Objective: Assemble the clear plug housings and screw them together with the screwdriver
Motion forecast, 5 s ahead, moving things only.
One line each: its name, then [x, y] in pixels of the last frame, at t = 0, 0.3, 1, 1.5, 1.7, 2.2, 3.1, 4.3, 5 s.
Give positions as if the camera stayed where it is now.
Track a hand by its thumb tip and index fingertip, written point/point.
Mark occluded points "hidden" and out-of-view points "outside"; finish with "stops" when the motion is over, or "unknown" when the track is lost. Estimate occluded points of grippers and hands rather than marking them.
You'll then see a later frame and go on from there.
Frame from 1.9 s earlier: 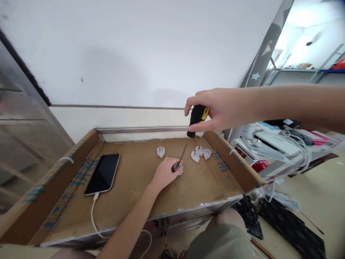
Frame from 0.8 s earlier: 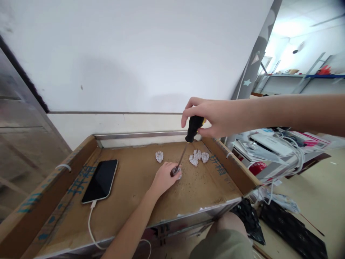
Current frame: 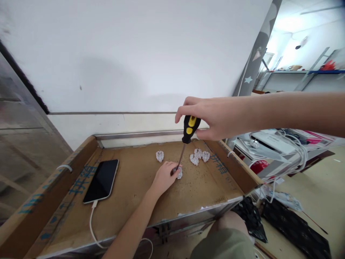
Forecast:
black and yellow screwdriver: [187, 137] [188, 137] [190, 137] [198, 136] [200, 134] [201, 133] [207, 130] [210, 176] [210, 176]
white plug body: [178, 173] [178, 172] [178, 173] [178, 172] [178, 171] [178, 171] hidden [163, 158] [176, 173]
left hand: [179, 169]/[182, 167] [179, 169]/[182, 167] [179, 169]/[181, 167] [180, 171]/[181, 166] [180, 172]/[181, 165] [180, 171]/[180, 163] [167, 166]/[176, 158] [166, 158]/[165, 153] [179, 179]/[178, 163]
right hand: [193, 133]/[180, 126] [196, 133]/[181, 128] [196, 133]/[183, 127] [213, 130]/[197, 129] [215, 128]/[199, 126] [217, 126]/[201, 125] [219, 125]/[209, 115] [176, 170]/[176, 171] [181, 169]/[181, 165]

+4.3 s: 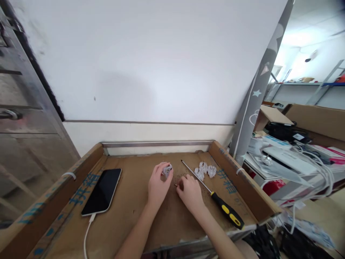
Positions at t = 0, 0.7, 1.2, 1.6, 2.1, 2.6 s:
white plug body: [167, 170] [180, 188] [183, 189] [181, 191] [182, 194] [182, 194]
clear plug cover: hidden [181, 186] [184, 187] [187, 179] [186, 176] [186, 176]
left hand: [170, 170]/[170, 164] [184, 196]/[183, 176] [181, 197]/[183, 182] [187, 205]/[182, 182] [181, 182]/[183, 177] [184, 181]/[184, 177]
right hand: [181, 184]/[181, 185] [186, 184]/[186, 179] [181, 191]/[182, 184] [187, 182]/[189, 176] [187, 180]/[186, 176] [190, 178]/[189, 176]

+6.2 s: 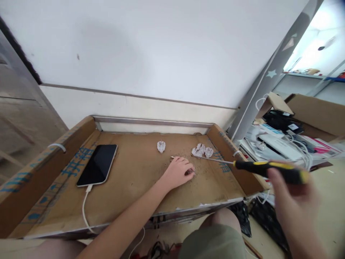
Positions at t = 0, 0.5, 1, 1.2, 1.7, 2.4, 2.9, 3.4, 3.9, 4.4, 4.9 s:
black and yellow screwdriver: [245, 165] [269, 165] [258, 158] [261, 155] [245, 147] [243, 136] [233, 135] [229, 130] [232, 135] [245, 142] [237, 135]
right hand: [262, 173]/[267, 163] [324, 139]/[311, 149] [282, 134]/[279, 140] [283, 132]/[279, 138] [253, 118]/[254, 127] [245, 107]/[243, 124] [223, 115]/[230, 128] [240, 110]/[227, 114] [247, 98]/[231, 113] [259, 107]/[258, 111] [244, 123]/[239, 111]

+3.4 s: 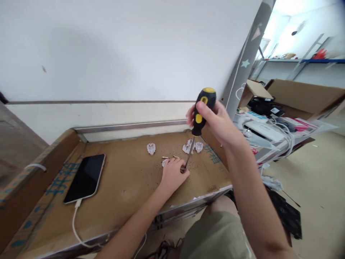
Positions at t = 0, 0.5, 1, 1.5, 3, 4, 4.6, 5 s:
black and yellow screwdriver: [198, 126] [197, 130] [207, 136] [204, 129] hidden [199, 166] stops
left hand: [185, 169]/[184, 170] [186, 168]/[184, 170] [187, 169]/[184, 170] [187, 169]/[184, 171] [185, 168]/[185, 169] [154, 155]/[155, 153] [157, 160]/[157, 160] [158, 159]/[159, 160]
right hand: [202, 106]/[196, 110] [202, 94]/[197, 109] [216, 101]/[215, 105] [209, 117]/[206, 106] unknown

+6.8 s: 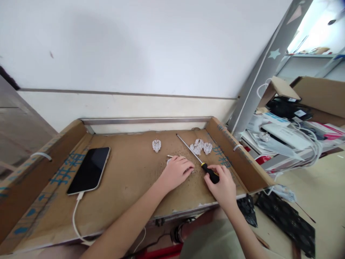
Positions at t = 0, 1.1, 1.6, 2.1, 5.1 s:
black and yellow screwdriver: [206, 168] [205, 168] [249, 161] [250, 152] [216, 121]
right hand: [209, 175]/[209, 169] [209, 178]/[207, 171] [263, 153]/[254, 134] [314, 94]/[318, 112] [212, 116]/[211, 93]

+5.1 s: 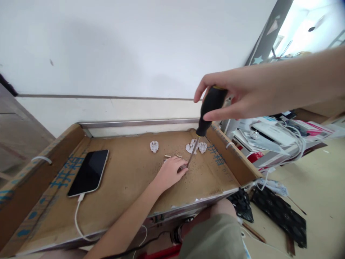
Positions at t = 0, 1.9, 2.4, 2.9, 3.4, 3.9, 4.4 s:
black and yellow screwdriver: [205, 122] [210, 118] [208, 121] [206, 122] [207, 125] [203, 128] [256, 116]
right hand: [201, 118]/[200, 99] [210, 117]/[206, 97] [208, 117]/[208, 105] [204, 120]/[208, 100] [196, 117]/[216, 100] [199, 122]/[205, 106] [259, 111]/[268, 107]

